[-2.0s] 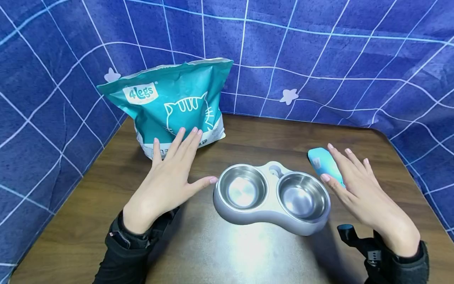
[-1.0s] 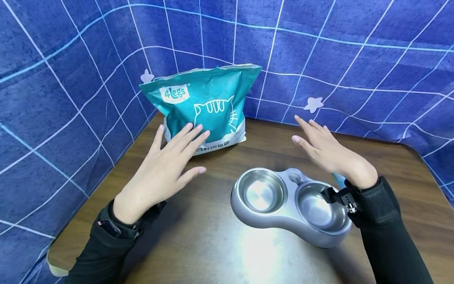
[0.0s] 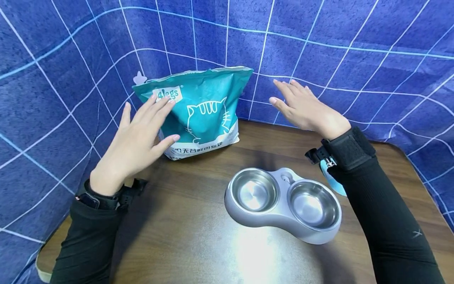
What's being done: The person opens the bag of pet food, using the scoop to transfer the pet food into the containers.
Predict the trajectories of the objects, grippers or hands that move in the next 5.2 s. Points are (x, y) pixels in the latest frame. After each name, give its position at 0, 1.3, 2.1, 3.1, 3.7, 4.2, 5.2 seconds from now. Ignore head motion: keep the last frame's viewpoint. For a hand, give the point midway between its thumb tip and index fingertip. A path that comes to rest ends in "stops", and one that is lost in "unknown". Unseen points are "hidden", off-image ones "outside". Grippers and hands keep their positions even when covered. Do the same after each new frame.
left hand: (172, 118) (157, 82) (165, 77) (161, 76) (157, 75) (164, 79) (163, 63)

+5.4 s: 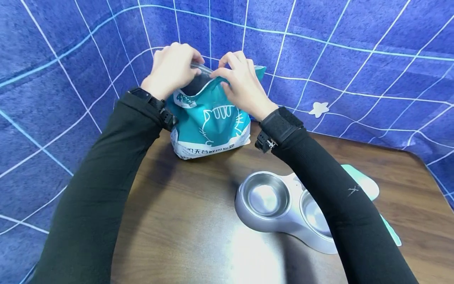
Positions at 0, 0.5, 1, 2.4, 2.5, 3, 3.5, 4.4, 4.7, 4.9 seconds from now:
teal pet food bag: (211, 113) (212, 112) (212, 110) (212, 109) (211, 108) (211, 109) (214, 111) (223, 122) (225, 125) (227, 127)
left hand: (196, 64) (206, 57) (207, 52) (169, 74) (169, 79) (166, 87) (168, 94) (178, 117) (182, 123) (183, 126)
right hand: (212, 78) (219, 85) (230, 93) (258, 61) (256, 64) (253, 74) (259, 80) (272, 95) (276, 100) (278, 104)

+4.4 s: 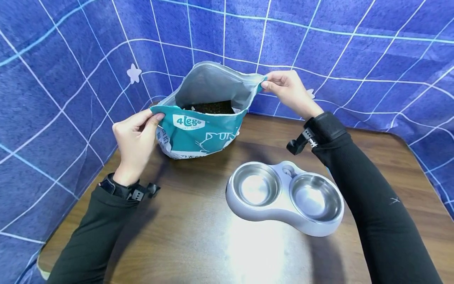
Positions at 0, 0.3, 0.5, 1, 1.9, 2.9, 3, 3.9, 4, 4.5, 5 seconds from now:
teal pet food bag: (206, 115) (208, 118) (210, 121) (214, 127) (221, 137) stops
light blue plastic scoop: (340, 173) (340, 173) (340, 173) (340, 173) (340, 173) (340, 173) (340, 173) (378, 174) (385, 170) (425, 161) (397, 145)
left hand: (157, 112) (161, 118) (163, 122) (172, 135) (182, 156) stops
right hand: (255, 85) (259, 90) (261, 94) (267, 105) (276, 120) (366, 181) (362, 186) (367, 193) (372, 192) (380, 161) (389, 147)

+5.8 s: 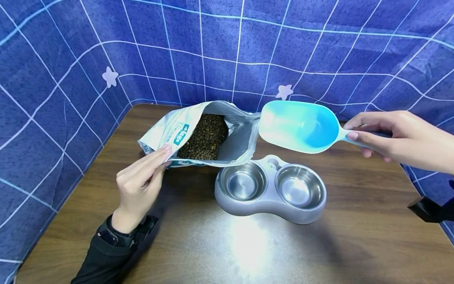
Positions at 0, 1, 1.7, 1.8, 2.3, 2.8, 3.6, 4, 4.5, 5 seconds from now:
light blue plastic scoop: (314, 129) (267, 133) (246, 133) (245, 133) (236, 135) (228, 140) (218, 141) (214, 144) (212, 144) (200, 145)
right hand: (341, 136) (287, 134) (259, 131) (256, 131) (239, 126) (231, 129) (221, 142) (220, 143) (220, 142) (208, 145)

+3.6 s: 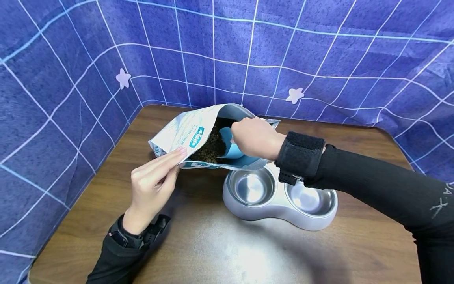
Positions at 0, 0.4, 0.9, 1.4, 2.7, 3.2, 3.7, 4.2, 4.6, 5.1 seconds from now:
teal pet food bag: (211, 139) (212, 138) (213, 137) (211, 137) (211, 133) (210, 132) (208, 130) stops
light blue plastic scoop: (229, 144) (225, 146) (223, 147) (211, 147) (221, 130) (226, 130) (232, 127) (233, 127) (234, 125) (236, 124)
left hand: (178, 157) (179, 155) (178, 154) (175, 155) (172, 144) (170, 141) (167, 139) stops
right hand: (233, 144) (232, 145) (231, 145) (219, 147) (234, 135) (244, 135) (251, 134) (251, 131) (253, 130) (253, 127)

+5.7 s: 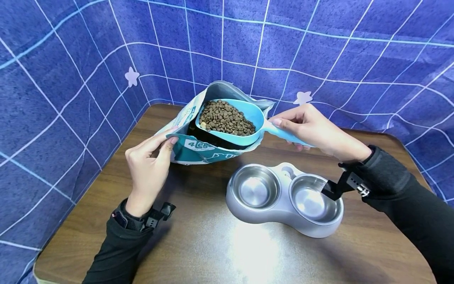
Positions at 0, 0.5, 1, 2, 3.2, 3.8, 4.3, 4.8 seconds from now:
light blue plastic scoop: (247, 124) (250, 119) (255, 113) (287, 106) (353, 132) (358, 157) (360, 174) (364, 190)
right hand: (265, 123) (271, 117) (275, 113) (315, 106) (382, 135) (380, 159) (381, 177) (385, 192)

